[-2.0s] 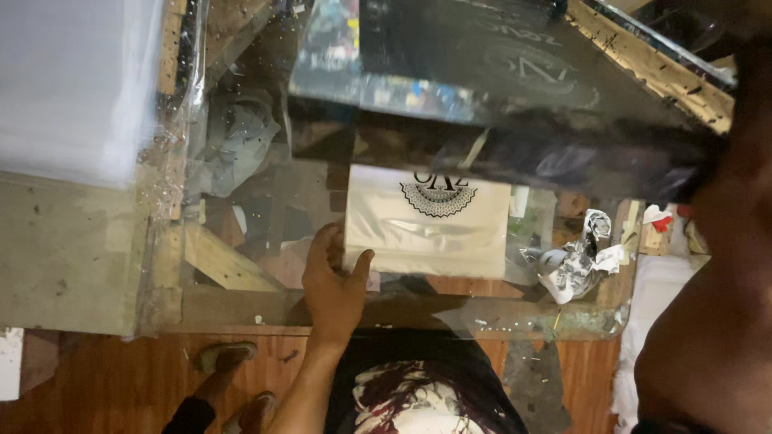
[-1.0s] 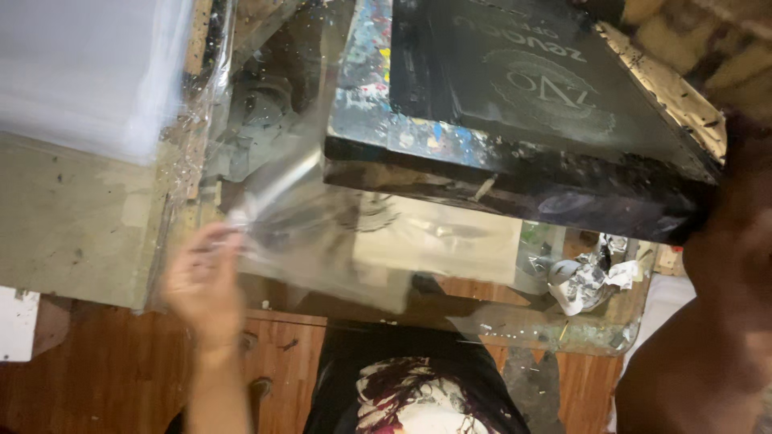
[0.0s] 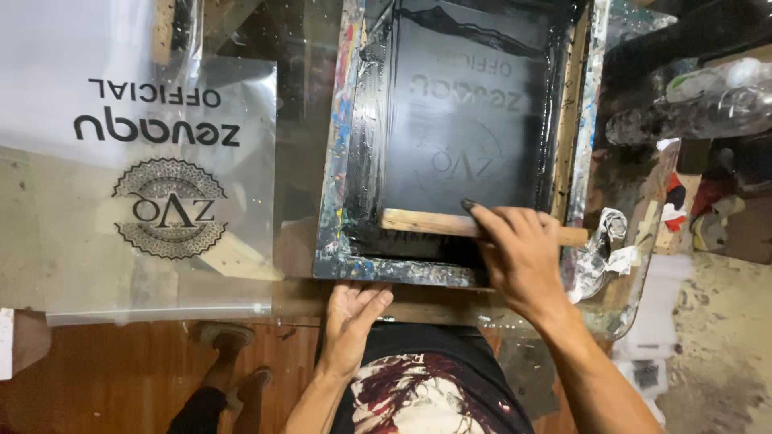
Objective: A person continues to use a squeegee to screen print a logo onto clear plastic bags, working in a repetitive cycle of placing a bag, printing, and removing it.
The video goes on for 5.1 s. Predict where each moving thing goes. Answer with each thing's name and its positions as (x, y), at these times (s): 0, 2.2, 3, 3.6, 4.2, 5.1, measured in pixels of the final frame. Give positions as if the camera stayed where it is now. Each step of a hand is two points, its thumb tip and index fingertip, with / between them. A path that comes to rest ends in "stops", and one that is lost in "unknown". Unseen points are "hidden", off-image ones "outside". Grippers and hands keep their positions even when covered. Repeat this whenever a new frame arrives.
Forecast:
paint-stained screen printing frame: (464, 127) (539, 44) (502, 85) (472, 118) (452, 110) (452, 121)
wooden squeegee: (480, 227) hidden hidden (532, 221) (491, 9) (469, 210)
clear plastic bag with logo: hidden (441, 184) (316, 199) (178, 256) hidden hidden
left hand: (387, 302)/(373, 288) (368, 252)/(349, 240) (203, 270)/(169, 273) (402, 329)/(371, 309) (388, 306)/(373, 283) (379, 281)/(375, 278)
right hand: (486, 250)/(475, 215) (748, 135)/outside unknown

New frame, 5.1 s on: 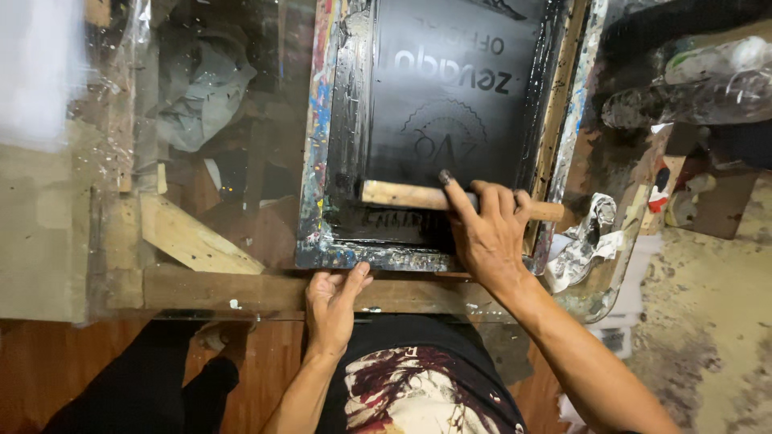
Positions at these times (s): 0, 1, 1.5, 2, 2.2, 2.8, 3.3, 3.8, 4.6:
paint-stained screen printing frame: (444, 102) (448, 104) (501, 65) (537, 15) (536, 18) (528, 26) (513, 50) (469, 105) (445, 94)
wooden squeegee: (461, 201) (491, 47) (710, 154) hidden hidden hidden (748, 58) (516, 212) (469, 137)
clear plastic bag with logo: hidden hidden hidden (428, 170) (424, 174) (376, 180) (77, 135) (87, 149) (87, 149)
left hand: (365, 274)/(360, 271) (377, 297)/(378, 313) (401, 295)/(377, 259) (351, 225)/(342, 223) (350, 239)/(348, 231) (284, 240)/(257, 224) (1, 303)/outside (388, 323)/(356, 304) (367, 280)/(354, 300)
right hand: (454, 212)/(450, 182) (503, 78)/(495, 36) (755, 204)/(767, 138) (762, 144)/outside (766, 156)/outside (765, 145)/(761, 92) outside (534, 244)/(535, 204) (464, 168)/(463, 116)

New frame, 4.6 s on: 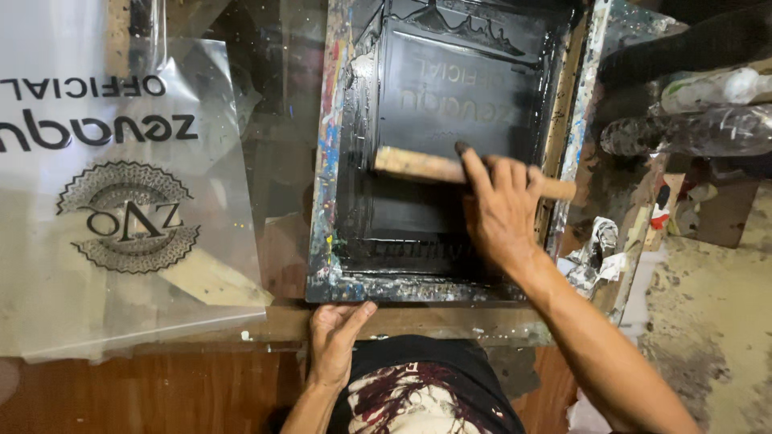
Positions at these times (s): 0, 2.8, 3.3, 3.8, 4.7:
paint-stained screen printing frame: (449, 133) hidden hidden (487, 89) (449, 137)
wooden squeegee: (473, 174) hidden hidden hidden (461, 241)
clear plastic bag with logo: hidden (137, 356) outside outside hidden
left hand: (375, 313)/(362, 333) outside outside outside (364, 310)/(353, 316)

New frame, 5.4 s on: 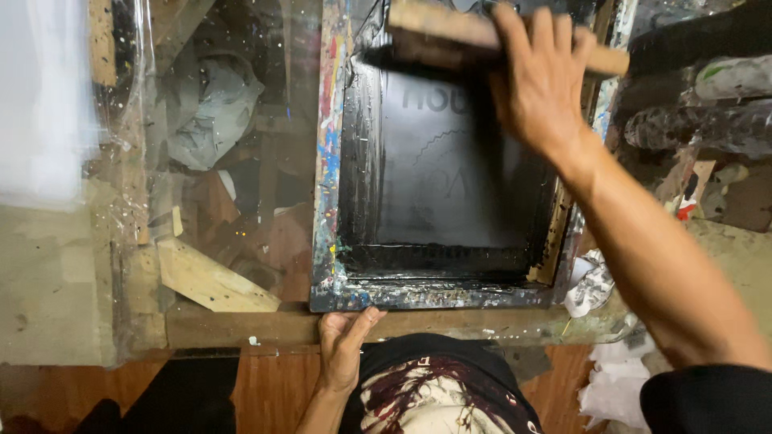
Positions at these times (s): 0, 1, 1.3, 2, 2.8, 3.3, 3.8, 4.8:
paint-stained screen printing frame: (456, 139) (524, 91) (550, 14) (555, 49) (517, 105) (481, 146) (462, 142) (457, 137)
wooden squeegee: (504, 40) (749, 147) hidden hidden outside (544, 269) (511, 15) (484, 206)
clear plastic bag with logo: outside outside (454, 215) (457, 213) (141, 202) (136, 234) (136, 234) hidden
left hand: (376, 318)/(383, 325) (418, 379)/(387, 300) (370, 298)/(344, 277) (385, 301)/(393, 276) (62, 365)/(15, 359) (400, 363)/(369, 332) (390, 342)/(377, 321) (381, 312)/(384, 312)
right hand: (494, 85)/(502, 17) outside outside outside outside (557, 289)/(559, 259) (511, 58)/outside (479, 228)/(475, 189)

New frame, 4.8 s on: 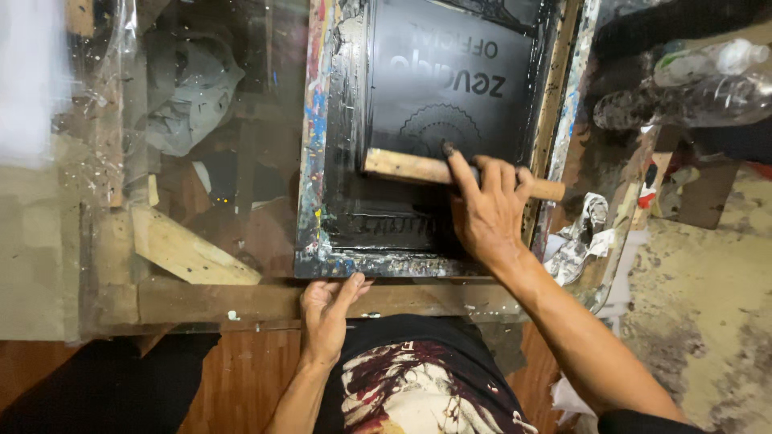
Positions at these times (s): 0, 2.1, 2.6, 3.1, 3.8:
paint-stained screen printing frame: (437, 108) hidden (507, 45) (465, 121) (442, 106)
wooden squeegee: (462, 176) hidden outside (524, 236) (463, 162)
clear plastic bag with logo: hidden (437, 186) (221, 170) (161, 226) hidden
left hand: (360, 284)/(363, 286) (346, 269)/(342, 261) (61, 306)/(14, 312) (390, 328)/(353, 322) (360, 287)/(357, 290)

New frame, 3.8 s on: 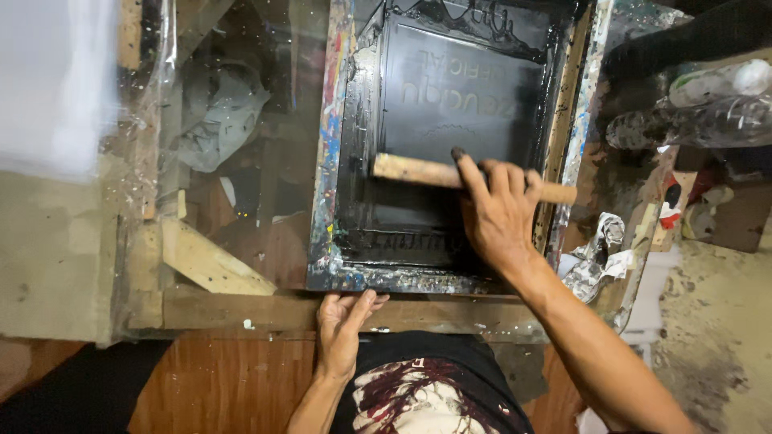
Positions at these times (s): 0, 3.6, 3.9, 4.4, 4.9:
paint-stained screen printing frame: (452, 127) (503, 109) (472, 135) (456, 129) (453, 127)
wooden squeegee: (473, 180) (627, 199) (527, 243) (467, 234) (480, 119)
left hand: (372, 300)/(369, 303) outside (399, 341)/(373, 322) (375, 299)/(362, 302) (374, 303)/(381, 303)
right hand: (465, 199)/(462, 160) (709, 240)/(714, 213) (543, 272)/(543, 235) (458, 247)/(453, 217) (472, 142)/(474, 96)

